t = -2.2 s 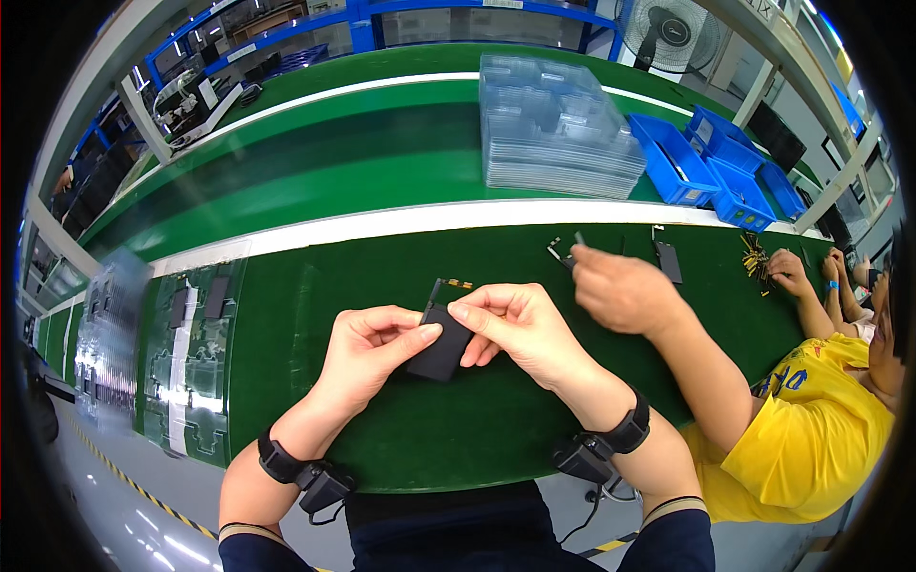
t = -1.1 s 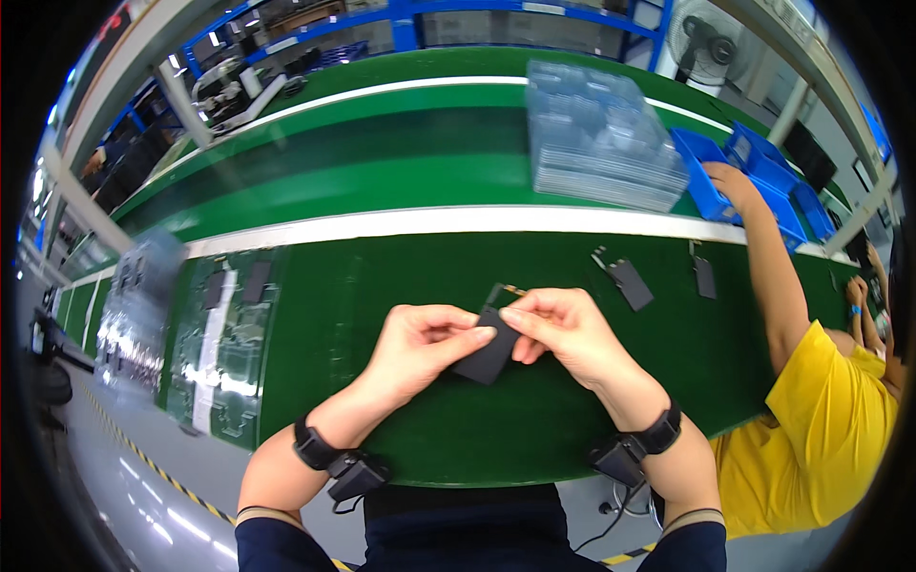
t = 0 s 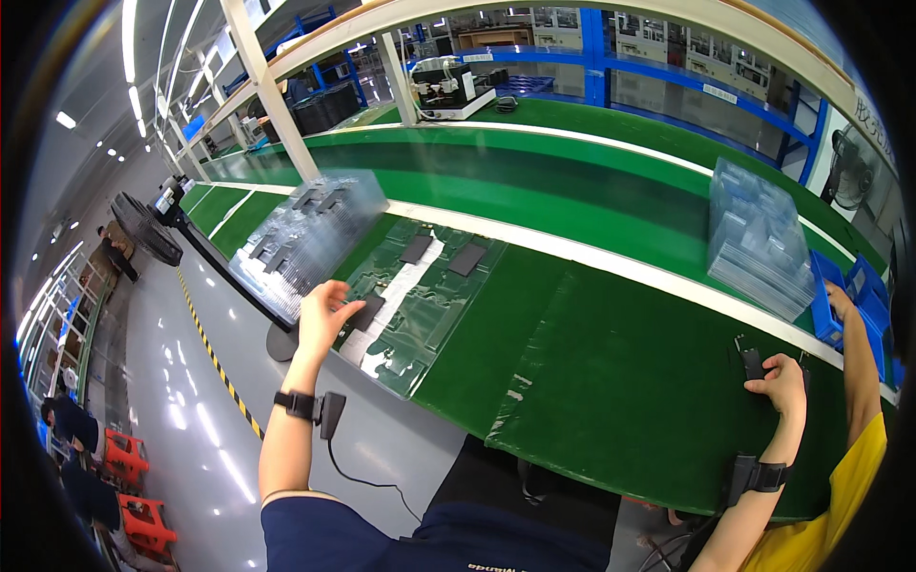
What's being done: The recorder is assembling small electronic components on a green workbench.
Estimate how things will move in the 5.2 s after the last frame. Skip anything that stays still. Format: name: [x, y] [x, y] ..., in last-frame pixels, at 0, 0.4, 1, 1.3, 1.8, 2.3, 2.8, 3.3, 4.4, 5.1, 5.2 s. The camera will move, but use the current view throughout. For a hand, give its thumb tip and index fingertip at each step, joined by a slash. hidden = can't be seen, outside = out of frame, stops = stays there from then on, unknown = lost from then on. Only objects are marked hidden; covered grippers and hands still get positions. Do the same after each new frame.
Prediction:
black battery with flex cable: [366, 312] [374, 311] [390, 308] stops
black battery with flex cable: [753, 366] [740, 352] [683, 348] [661, 358] [641, 354] [660, 365] [664, 366] [662, 367] [643, 375] [667, 379] [668, 378]
small black strip: [730, 355] [730, 355] [730, 355] [716, 356] [689, 356] [660, 356] hidden hidden hidden hidden hidden
left hand: [358, 304]/[345, 292] [392, 307]/[389, 285] [655, 349]/[657, 336] [645, 356]/[650, 349] [623, 345]/[622, 341] [644, 368]/[646, 359] [647, 370]/[651, 361] [646, 368]/[650, 359] [609, 349]/[604, 344] [643, 374]/[650, 366] [646, 374]/[652, 366]
right hand: [751, 394]/[769, 372] [743, 366]/[745, 363] [659, 369]/[658, 348] [656, 380]/[658, 359] [721, 354]/[723, 351] [677, 363]/[673, 357] [673, 358]/[664, 355] [671, 358]/[664, 357] [646, 365]/[648, 363] [667, 369]/[666, 360] [669, 367]/[667, 360]

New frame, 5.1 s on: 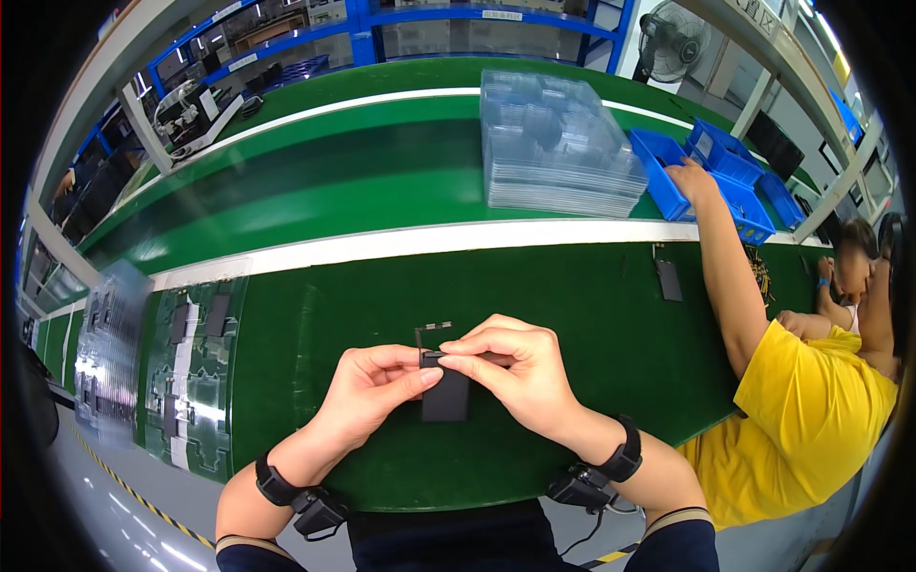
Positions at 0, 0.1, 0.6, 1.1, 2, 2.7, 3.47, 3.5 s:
black battery with flex cable: [445, 389] [445, 388] [445, 388] [432, 383] [430, 393] [448, 370] [203, 405] [197, 410]
left hand: [430, 375]/[438, 358] [432, 375]/[440, 358] [435, 380]/[442, 367] [429, 359]/[434, 350] [430, 368]/[435, 364] [439, 369]/[442, 352] [208, 402]/[201, 379] [190, 407]/[180, 385]
right hand: [453, 361]/[449, 351] [455, 359]/[451, 349] [451, 363]/[454, 363] [448, 382]/[454, 374] [445, 389]/[453, 383] [459, 346]/[457, 348] stops

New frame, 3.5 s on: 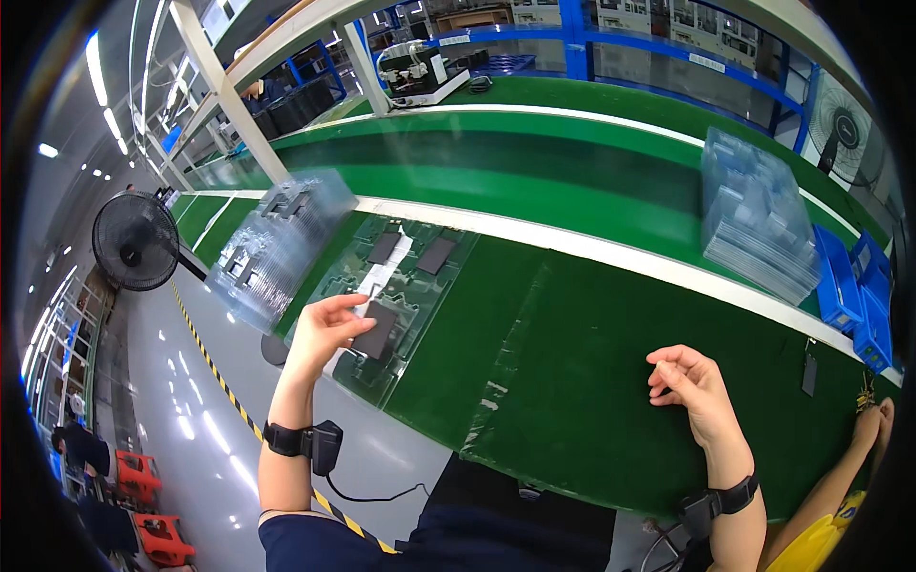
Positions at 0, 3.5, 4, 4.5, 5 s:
clear plastic tray: [760, 202] [772, 215] [792, 212] [593, 275] [372, 291]
left hand: [372, 323]/[366, 300] [685, 172]/[668, 166] [737, 176]/[732, 183] [426, 232]/[452, 214] [267, 306]/[284, 300]
right hand: [661, 363]/[652, 362] [765, 473]/[758, 465] [780, 475]/[778, 467] [794, 464]/[790, 459] [791, 457]/[788, 451]

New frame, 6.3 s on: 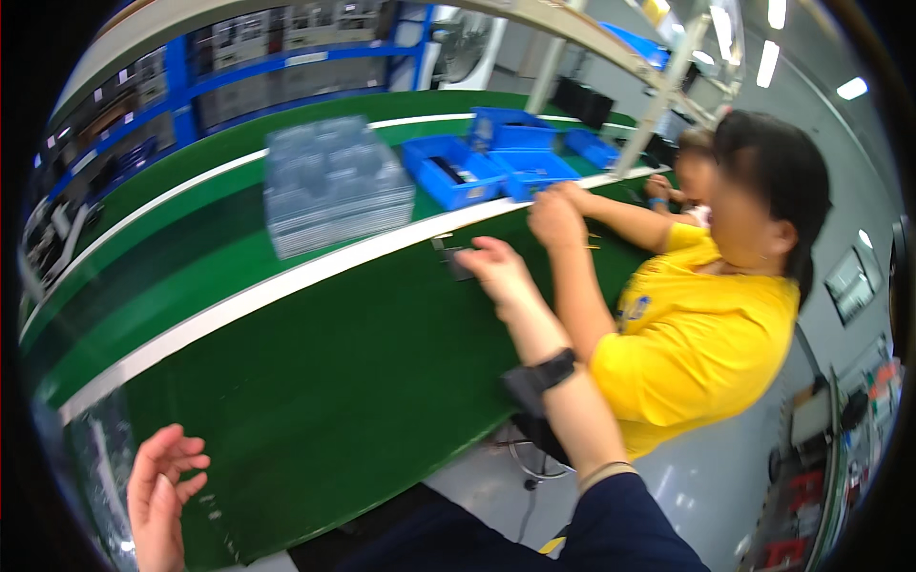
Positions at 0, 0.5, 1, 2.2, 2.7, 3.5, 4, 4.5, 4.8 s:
black battery with flex cable: [459, 263] [444, 260] [325, 376] [259, 413] [260, 415] [269, 415] stops
left hand: [164, 479]/[168, 428] [257, 419]/[260, 391] [257, 430]/[267, 414] [243, 403]/[241, 417] [243, 405]/[240, 418] [252, 408]/[249, 416] [255, 411]/[253, 422] stops
right hand: [458, 255]/[472, 244] [445, 272]/[460, 240] [339, 379]/[343, 368] [462, 394]/[452, 399] [496, 486]/[482, 493] [528, 521]/[481, 498] [570, 500]/[502, 482] [430, 350]/[379, 339] [382, 313]/[354, 310]

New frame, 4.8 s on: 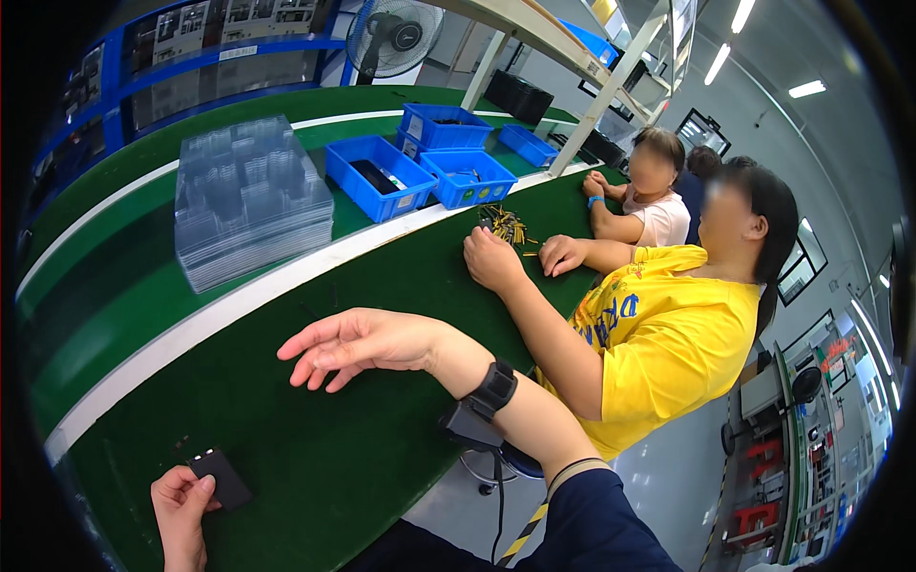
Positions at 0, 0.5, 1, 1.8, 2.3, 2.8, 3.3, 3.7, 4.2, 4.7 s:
black battery with flex cable: [220, 479] [229, 478] [191, 464] [203, 475] [227, 473] [228, 474] [231, 478] [234, 482] [221, 474] [229, 495]
small black strip: [309, 313] [299, 319] [289, 324] [245, 392] [217, 442] hidden hidden hidden hidden hidden
left hand: [206, 475]/[204, 485] [217, 480]/[213, 481] [171, 457]/[174, 467] [176, 471]/[170, 465] [215, 469]/[219, 462] [218, 470]/[221, 464] [220, 472]/[223, 467] [226, 476]/[228, 472] [208, 469]/[214, 463] [222, 475]/[219, 472]
right hand: [318, 362]/[287, 355] [321, 308]/[330, 310] [302, 336]/[306, 325] [221, 455]/[225, 455] [233, 442]/[229, 440] [235, 446]/[231, 445] [231, 449]/[234, 450] [231, 450]/[236, 455] [234, 472]/[229, 461] [238, 484]/[244, 482]

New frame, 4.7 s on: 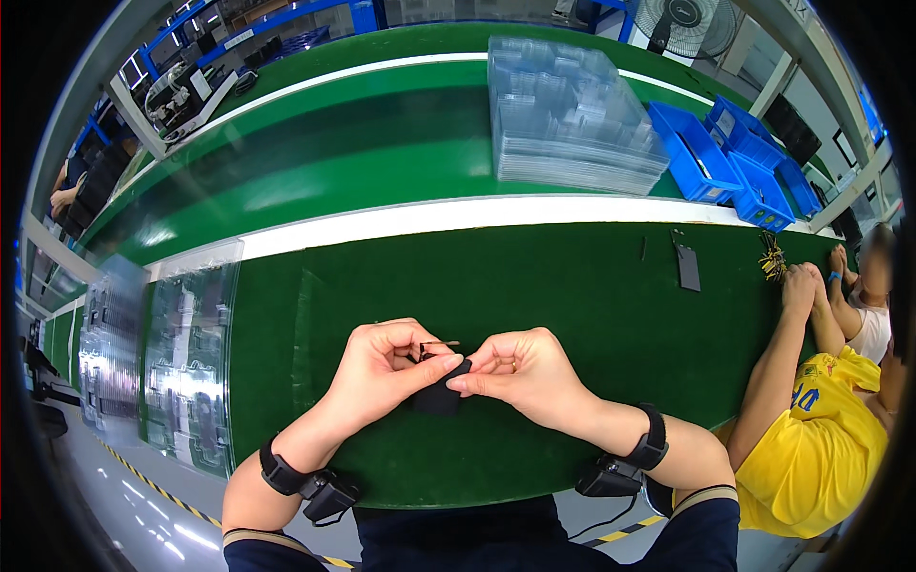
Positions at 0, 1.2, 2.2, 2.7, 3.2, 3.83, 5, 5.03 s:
black battery with flex cable: [441, 385] [451, 386] [442, 397] [459, 360] [461, 361] [458, 361] [468, 361] [467, 363]
left hand: [448, 363]/[446, 358] [454, 360]/[453, 355] [461, 378]/[461, 364] [459, 375]/[461, 357] [458, 374]/[460, 356] [455, 374]/[458, 356] [460, 377]/[460, 361] [464, 376]/[464, 359]
right hand: [460, 379]/[467, 380] [482, 367]/[472, 368] [482, 379]/[476, 375] [487, 334]/[477, 344] [497, 319]/[480, 340] [489, 331]/[473, 333] [486, 343]/[479, 347] [491, 342]/[484, 347]

